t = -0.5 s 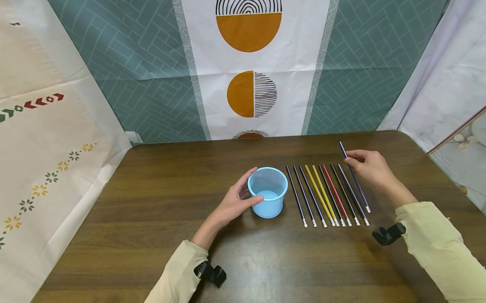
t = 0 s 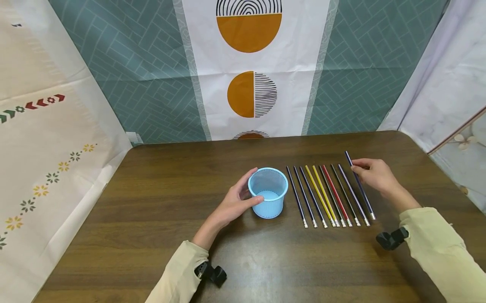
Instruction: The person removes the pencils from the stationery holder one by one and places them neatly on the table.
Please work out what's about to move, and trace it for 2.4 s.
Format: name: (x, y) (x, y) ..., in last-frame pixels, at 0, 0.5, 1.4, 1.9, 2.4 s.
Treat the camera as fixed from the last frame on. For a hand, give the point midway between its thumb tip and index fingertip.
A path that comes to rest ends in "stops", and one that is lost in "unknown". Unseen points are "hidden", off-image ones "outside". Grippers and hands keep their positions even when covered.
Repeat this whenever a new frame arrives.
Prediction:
right hand: (350, 165) (351, 173) stops

